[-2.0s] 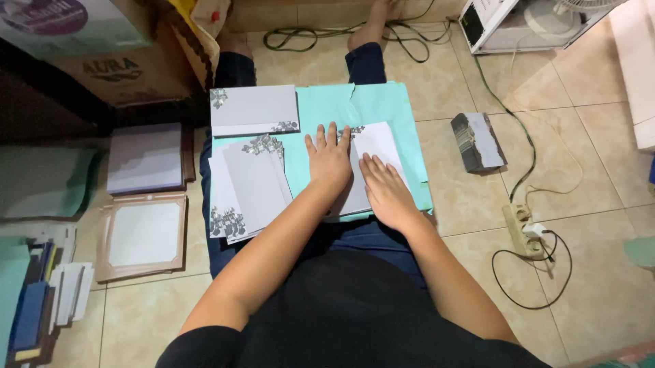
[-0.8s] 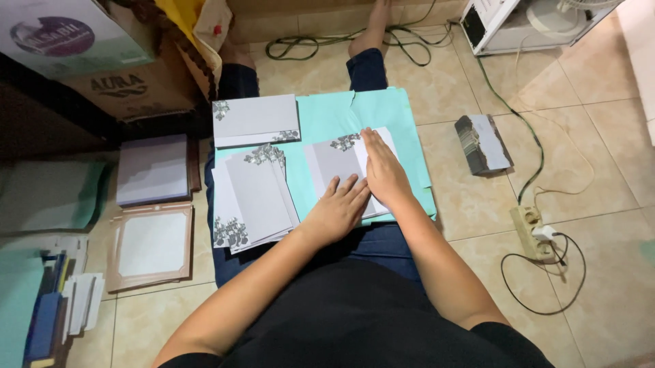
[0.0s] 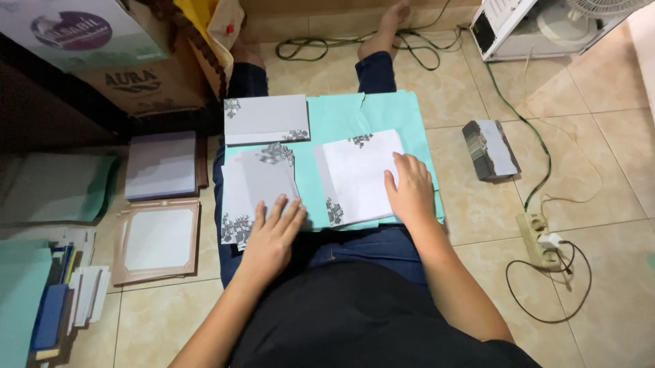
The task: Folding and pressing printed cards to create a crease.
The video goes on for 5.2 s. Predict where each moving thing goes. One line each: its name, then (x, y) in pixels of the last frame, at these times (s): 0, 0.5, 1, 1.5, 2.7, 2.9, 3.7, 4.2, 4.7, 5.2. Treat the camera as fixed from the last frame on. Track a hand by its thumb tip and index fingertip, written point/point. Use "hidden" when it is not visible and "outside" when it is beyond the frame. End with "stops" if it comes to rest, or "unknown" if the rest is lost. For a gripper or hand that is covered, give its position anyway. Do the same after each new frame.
grey floral printed card: (361, 179) (361, 176) (360, 177) (358, 172) (345, 185) stops
left hand: (289, 229)/(306, 205) (349, 195)/(353, 173) (362, 168)/(364, 162) (367, 168)/(364, 164) (350, 166)/(353, 141) (349, 166)/(348, 141) (347, 160)/(342, 138) (347, 160)/(342, 138) (347, 162)/(343, 137) (347, 161)/(350, 139)
right hand: (385, 173)/(393, 155) (380, 185)/(411, 169) (385, 194)/(380, 172) (361, 193)/(374, 160) (373, 188)/(359, 162) (369, 171)/(358, 146) (374, 191)/(357, 169) (369, 179)/(354, 154) (365, 163)/(354, 140) (370, 175)/(358, 150)

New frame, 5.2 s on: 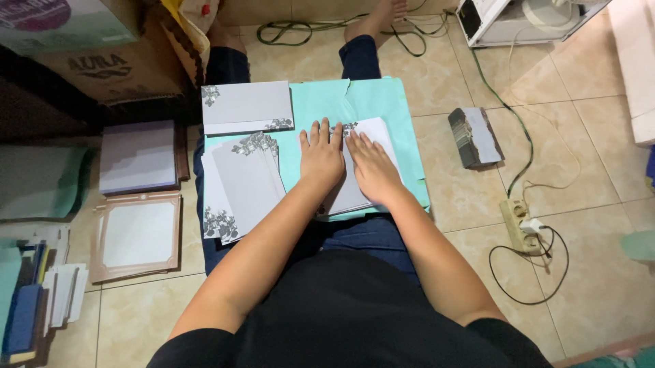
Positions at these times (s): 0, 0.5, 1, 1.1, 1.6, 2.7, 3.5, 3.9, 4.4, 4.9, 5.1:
grey floral printed card: (334, 172) (334, 172) (335, 174) (334, 172) (333, 166) (331, 169) (249, 180) stops
left hand: (337, 149)/(339, 126) (336, 150)/(331, 125) (337, 152)/(333, 127) (337, 151)/(332, 127) (352, 168)/(335, 139) (358, 210)/(356, 171) (273, 230)/(288, 206) (349, 178)/(348, 153) (356, 170)/(350, 154) (355, 154)/(350, 153) (357, 153)/(350, 151)
right hand: (360, 162)/(347, 137) (365, 182)/(347, 160) (358, 161)/(346, 136) (363, 176)/(351, 151) (353, 138)/(343, 115) (367, 157)/(352, 140) (369, 164)/(384, 140) (370, 175)/(397, 160) (367, 172)/(380, 156) (374, 161)/(375, 149) (393, 150)/(390, 144)

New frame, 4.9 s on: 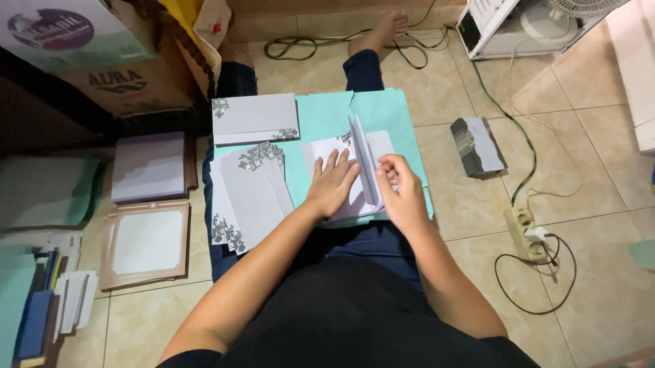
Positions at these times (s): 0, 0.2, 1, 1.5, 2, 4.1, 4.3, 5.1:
grey floral printed card: (354, 176) (356, 174) (338, 178) stops
left hand: (360, 165)/(355, 165) (362, 164)/(355, 163) (345, 178)/(351, 157) (344, 167)/(348, 143) (344, 166)/(344, 143) (341, 158)/(342, 139) stops
right hand: (379, 172)/(380, 161) (397, 162)/(394, 156) (367, 191)/(351, 167) (366, 180)/(352, 155) (363, 171)/(349, 147) (366, 172)/(346, 150) (370, 184)/(350, 162) (365, 170)/(346, 147)

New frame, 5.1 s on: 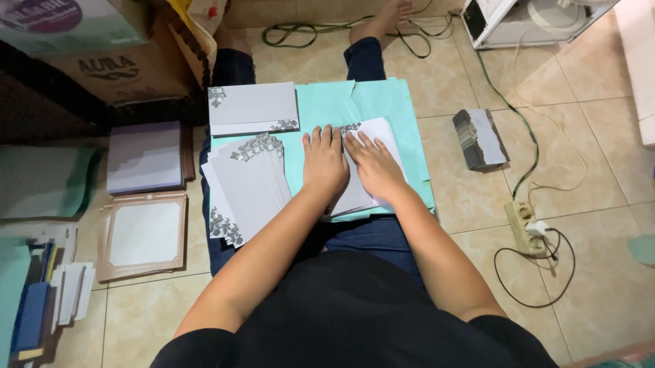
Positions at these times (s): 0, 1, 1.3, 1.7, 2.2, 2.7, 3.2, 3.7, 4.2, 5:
grey floral printed card: (339, 172) (338, 172) (341, 172) (342, 171) (336, 172) (339, 173) (337, 170) (338, 169) (337, 169) (256, 186)
left hand: (340, 149)/(340, 130) (347, 148)/(339, 127) (345, 149)/(335, 128) (347, 150)/(335, 128) (361, 184)/(352, 157) (358, 184)/(351, 157) (368, 198)/(371, 170) (366, 213)/(372, 179) (358, 212)/(363, 191) (333, 212)/(328, 190)
right hand: (365, 162)/(346, 139) (369, 184)/(358, 160) (357, 149)/(349, 127) (373, 184)/(364, 159) (359, 148)/(348, 129) (367, 165)/(349, 143) (375, 168)/(363, 148) (377, 166)/(368, 151) (378, 165)/(369, 150) (373, 180)/(399, 156)

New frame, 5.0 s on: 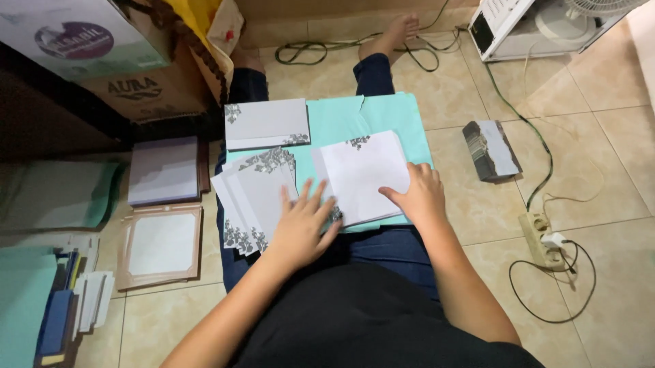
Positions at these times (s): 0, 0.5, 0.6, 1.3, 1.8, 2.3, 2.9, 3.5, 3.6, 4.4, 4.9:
left hand: (340, 223)/(336, 201) (365, 180)/(356, 156) (365, 180)/(361, 163) (372, 177)/(370, 166) (374, 171)/(371, 167) (350, 176)/(332, 142) (362, 172)/(360, 147) (357, 171)/(353, 144) (357, 170)/(352, 144) (364, 163)/(362, 137) (357, 165)/(353, 142)
right hand: (380, 192)/(407, 167) (384, 183)/(411, 175) (385, 183)/(413, 173) (385, 179)/(381, 167) (387, 181)/(386, 160) (381, 193)/(368, 171) (381, 186)/(367, 160) (376, 171)/(359, 147) (376, 176)/(359, 152) (381, 186)/(370, 162) (379, 173)/(361, 149)

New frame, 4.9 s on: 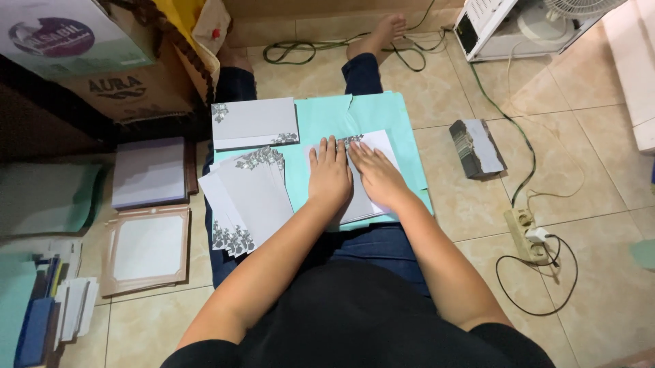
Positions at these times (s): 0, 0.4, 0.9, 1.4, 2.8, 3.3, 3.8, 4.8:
left hand: (345, 165)/(341, 142) (346, 164)/(341, 141) (347, 165)/(340, 142) (344, 165)/(346, 139) (347, 162)/(346, 139) (349, 174)/(341, 149) (349, 171)/(342, 146) (359, 190)/(352, 164)
right hand: (367, 172)/(348, 149) (365, 168)/(345, 146) (368, 181)/(349, 156) (371, 191)/(357, 165) (370, 186)/(358, 163) (364, 171)/(347, 150) (362, 164)/(345, 142) (370, 182)/(360, 160)

